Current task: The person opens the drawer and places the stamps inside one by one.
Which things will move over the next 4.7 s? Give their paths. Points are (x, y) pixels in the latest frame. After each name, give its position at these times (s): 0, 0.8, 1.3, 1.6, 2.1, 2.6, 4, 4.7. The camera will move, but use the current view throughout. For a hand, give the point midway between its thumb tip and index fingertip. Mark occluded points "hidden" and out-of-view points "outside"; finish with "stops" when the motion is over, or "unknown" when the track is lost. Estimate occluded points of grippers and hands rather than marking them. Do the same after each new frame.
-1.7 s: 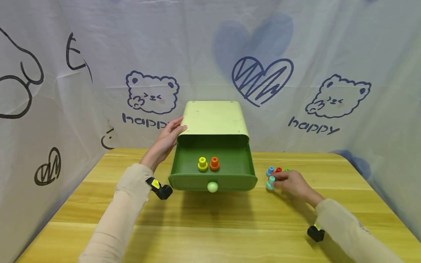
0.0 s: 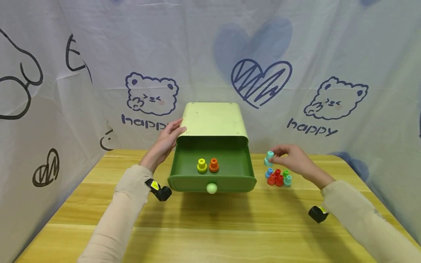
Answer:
turquoise stamp: (269, 159) (262, 150) (252, 146) (245, 149) (239, 155) (232, 162) (224, 162) (224, 162)
right hand: (264, 157) (258, 149) (249, 146) (244, 147) (236, 155) (230, 159) (221, 150) (219, 179)

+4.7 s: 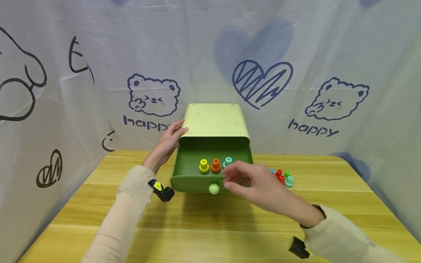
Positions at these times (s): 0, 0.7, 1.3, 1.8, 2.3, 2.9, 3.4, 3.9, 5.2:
green drawer with round knob: (214, 171) (214, 171) (214, 170) (215, 161) (215, 154) (214, 147) stops
right hand: (221, 179) (214, 190) (210, 192) (211, 179) (211, 165) (211, 154) (211, 150) (211, 152) (212, 169)

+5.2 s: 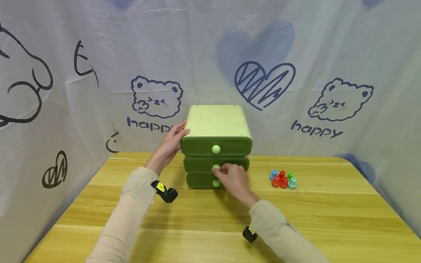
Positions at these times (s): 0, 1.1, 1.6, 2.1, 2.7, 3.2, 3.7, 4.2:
green drawer with round knob: (216, 165) (216, 170) (216, 175) (216, 180) (216, 184) (216, 186) stops
right hand: (214, 170) (214, 177) (214, 185) (214, 192) (215, 200) (214, 204) (213, 207) (217, 214)

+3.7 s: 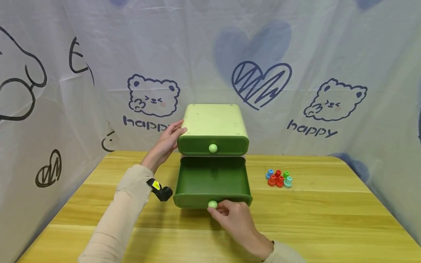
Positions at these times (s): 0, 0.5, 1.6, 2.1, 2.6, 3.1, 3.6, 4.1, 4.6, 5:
right hand: (210, 206) (214, 212) (269, 164) (283, 163) (284, 172) (284, 176) (283, 179) (283, 180) (286, 179) (286, 172)

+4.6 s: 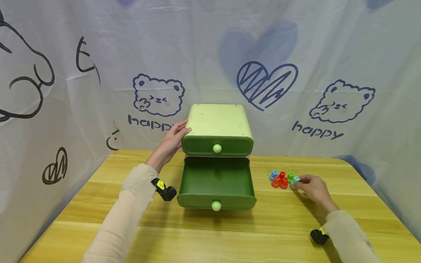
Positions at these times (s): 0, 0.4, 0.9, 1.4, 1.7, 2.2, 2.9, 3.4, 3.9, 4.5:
turquoise stamp: (295, 183) (297, 176) (283, 172) (272, 173) (266, 172) (258, 170) (238, 173) (224, 179) (216, 184) (213, 183)
right hand: (290, 181) (290, 174) (276, 170) (266, 170) (262, 170) (254, 169) (236, 173) (222, 178) (215, 182) (211, 181)

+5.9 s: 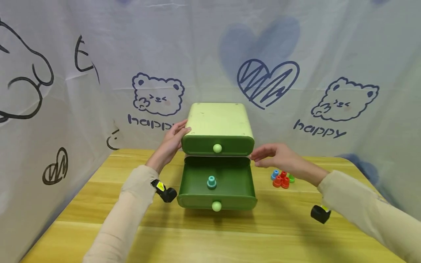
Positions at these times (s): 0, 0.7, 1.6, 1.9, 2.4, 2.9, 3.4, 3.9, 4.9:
red stamp: (285, 183) (285, 183) (285, 183) (285, 184) (286, 185) (287, 185) (288, 178) (282, 172) (265, 170)
right hand: (250, 159) (276, 163) (280, 176) (281, 180) (281, 182) (282, 181) (283, 174) (276, 168) (261, 167)

